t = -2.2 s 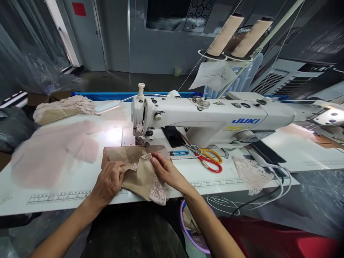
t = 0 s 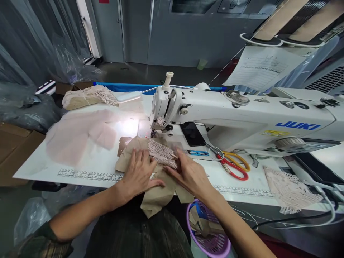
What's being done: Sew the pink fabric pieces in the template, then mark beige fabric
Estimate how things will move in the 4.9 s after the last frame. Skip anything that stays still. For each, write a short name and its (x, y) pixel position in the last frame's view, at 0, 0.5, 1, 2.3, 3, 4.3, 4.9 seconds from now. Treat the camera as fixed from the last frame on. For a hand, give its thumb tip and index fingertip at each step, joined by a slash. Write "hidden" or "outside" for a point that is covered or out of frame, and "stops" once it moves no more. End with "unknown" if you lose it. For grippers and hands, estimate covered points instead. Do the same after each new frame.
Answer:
beige fabric piece: (156, 179) (165, 166) (164, 157) (152, 157) (159, 160) (166, 168) (167, 169)
pink lace piece: (162, 153) (191, 148) (214, 157) stops
brown marking pencil: (175, 157) (197, 153) (232, 147) (172, 158) (192, 143) (205, 149) (209, 160)
left hand: (165, 184)/(153, 162) (154, 176)/(148, 161) (141, 174)/(150, 164) (143, 170)/(145, 165) (147, 176)/(149, 167) (164, 183)/(163, 161) (167, 182)/(168, 162)
right hand: (168, 163)/(170, 153) (216, 147)/(214, 147) (228, 159)/(221, 147) (151, 155)/(148, 160) (178, 137)/(177, 139) (188, 140)/(186, 141) (190, 146)/(187, 146)

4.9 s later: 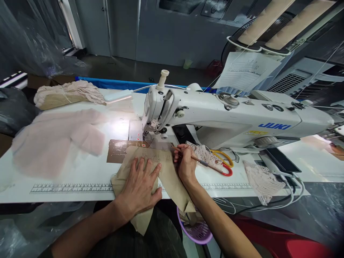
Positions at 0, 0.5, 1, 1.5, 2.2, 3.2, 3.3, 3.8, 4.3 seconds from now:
beige fabric piece: (160, 172) (160, 173) (153, 178) (152, 179) (152, 180) (154, 180) stops
brown marking pencil: (200, 161) (187, 149) (181, 162) (174, 162) (176, 163) (181, 163) stops
left hand: (160, 186)/(161, 165) (162, 189)/(164, 171) (162, 195)/(163, 174) (161, 194)/(164, 173) (161, 194)/(163, 173) stops
right hand: (182, 147)/(179, 147) (166, 140)/(162, 144) (163, 153)/(160, 157) (159, 155)/(156, 160) (160, 155)/(157, 161) (165, 155)/(161, 159) stops

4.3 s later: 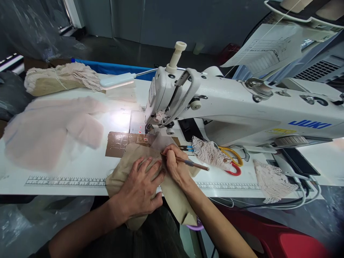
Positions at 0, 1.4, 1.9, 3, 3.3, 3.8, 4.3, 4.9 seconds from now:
beige fabric piece: (156, 178) (164, 180) stops
brown marking pencil: (186, 161) (193, 163) (192, 163) (192, 165) (193, 165) (195, 162) (199, 162) (198, 164)
left hand: (162, 191)/(165, 172) (164, 181)/(167, 167) stops
right hand: (170, 151)/(165, 157) (175, 152)/(170, 157) (174, 153)/(169, 158) (175, 153)/(171, 158) (175, 154)/(171, 160) (179, 153)/(174, 159) (180, 153)/(176, 157) (182, 153)/(177, 158)

